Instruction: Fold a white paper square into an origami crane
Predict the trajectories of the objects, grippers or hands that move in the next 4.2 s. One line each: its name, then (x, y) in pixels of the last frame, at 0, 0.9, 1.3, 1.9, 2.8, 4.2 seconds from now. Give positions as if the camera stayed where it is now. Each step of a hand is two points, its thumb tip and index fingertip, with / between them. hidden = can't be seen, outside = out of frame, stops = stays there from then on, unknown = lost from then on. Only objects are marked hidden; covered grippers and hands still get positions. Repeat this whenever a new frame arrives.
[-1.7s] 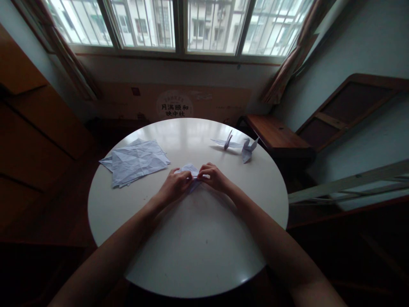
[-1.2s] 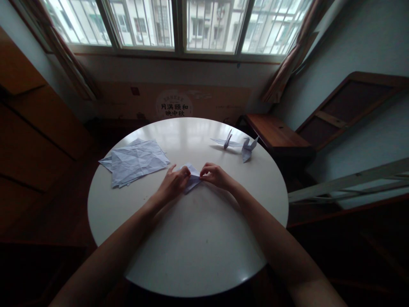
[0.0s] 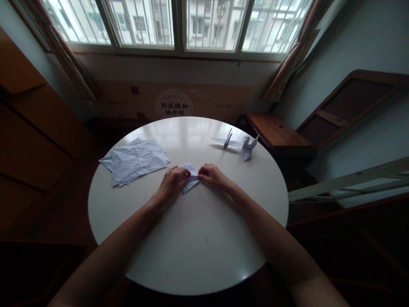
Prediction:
right hand: (198, 177)/(199, 177) (197, 178)/(197, 179) (197, 178)/(198, 180) (197, 177)/(196, 178) (197, 176)/(196, 175) (208, 169)/(203, 167)

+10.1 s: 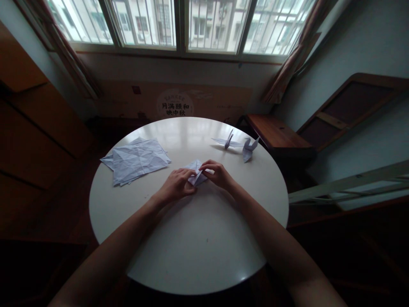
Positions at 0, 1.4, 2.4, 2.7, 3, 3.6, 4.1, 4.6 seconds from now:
folded white paper square: (197, 173) (194, 172) (189, 168) (195, 183) (198, 180) (200, 174) (197, 171) (193, 169)
left hand: (194, 189)/(198, 176) (189, 178)/(193, 178) (185, 165)/(184, 163) (194, 178)/(195, 176) (193, 179)/(192, 166) (199, 188)/(201, 181) (193, 182)/(196, 180) (187, 177)/(191, 177)
right hand: (202, 172)/(198, 172) (199, 180)/(194, 177) (208, 161)/(207, 156) (199, 172)/(196, 166) (201, 171)/(198, 165) (206, 170)/(203, 167) (203, 173)/(201, 169) (204, 175)/(197, 173)

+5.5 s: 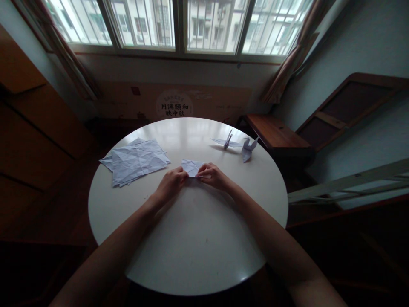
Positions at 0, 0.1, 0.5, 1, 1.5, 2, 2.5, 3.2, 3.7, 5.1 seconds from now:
left hand: (185, 178)/(188, 181) (186, 178)/(188, 181) (186, 177)/(186, 179) (189, 179)/(189, 179) (191, 180)/(192, 182) (191, 181)/(191, 183) (191, 181)/(190, 183) (186, 177)/(191, 177) (193, 181)/(191, 181) (193, 182)/(198, 179)

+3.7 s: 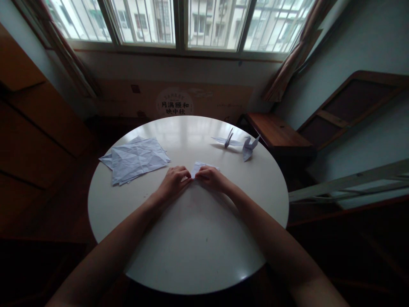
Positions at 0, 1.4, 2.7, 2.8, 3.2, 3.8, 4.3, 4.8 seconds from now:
folded white paper square: (198, 171) (199, 171) (202, 172) (201, 172) (199, 171) (198, 172) (198, 172) (190, 168)
left hand: (193, 180)/(191, 180) (194, 180)/(198, 178) (198, 186)/(204, 181) (199, 187)/(204, 182) (201, 190)/(203, 182) (197, 185)/(199, 185) (198, 185)/(202, 183) (195, 183)/(197, 177)
right hand: (198, 179)/(195, 182) (199, 175)/(196, 176) (205, 172)/(204, 170) (205, 171)/(202, 168) (204, 168)/(204, 164) (204, 170)/(205, 171) (204, 170)/(205, 171) (208, 164)/(203, 164)

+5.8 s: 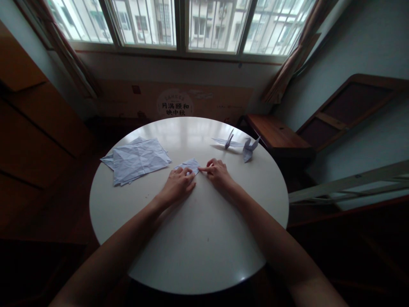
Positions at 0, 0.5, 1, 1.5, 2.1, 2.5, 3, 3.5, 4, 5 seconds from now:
folded white paper square: (189, 169) (189, 168) (192, 170) (194, 170) (199, 174) (200, 175) (199, 175) (198, 173) (196, 176) (192, 174)
left hand: (195, 183)/(197, 177) (195, 183)/(197, 177) (195, 184)/(196, 182) (193, 180)/(191, 176) (191, 180)/(197, 177) (190, 182)/(199, 179) (197, 187)/(200, 180) (187, 183)/(200, 174) (194, 188)/(199, 178) (187, 181)/(191, 181)
right hand: (207, 172)/(198, 168) (208, 170)/(199, 166) (209, 168)/(201, 162) (204, 174)/(199, 176) (207, 166)/(205, 163) (207, 169)/(206, 168) (206, 170)/(203, 169) (202, 171)/(204, 176) (200, 175)/(199, 176) (198, 180)/(197, 177)

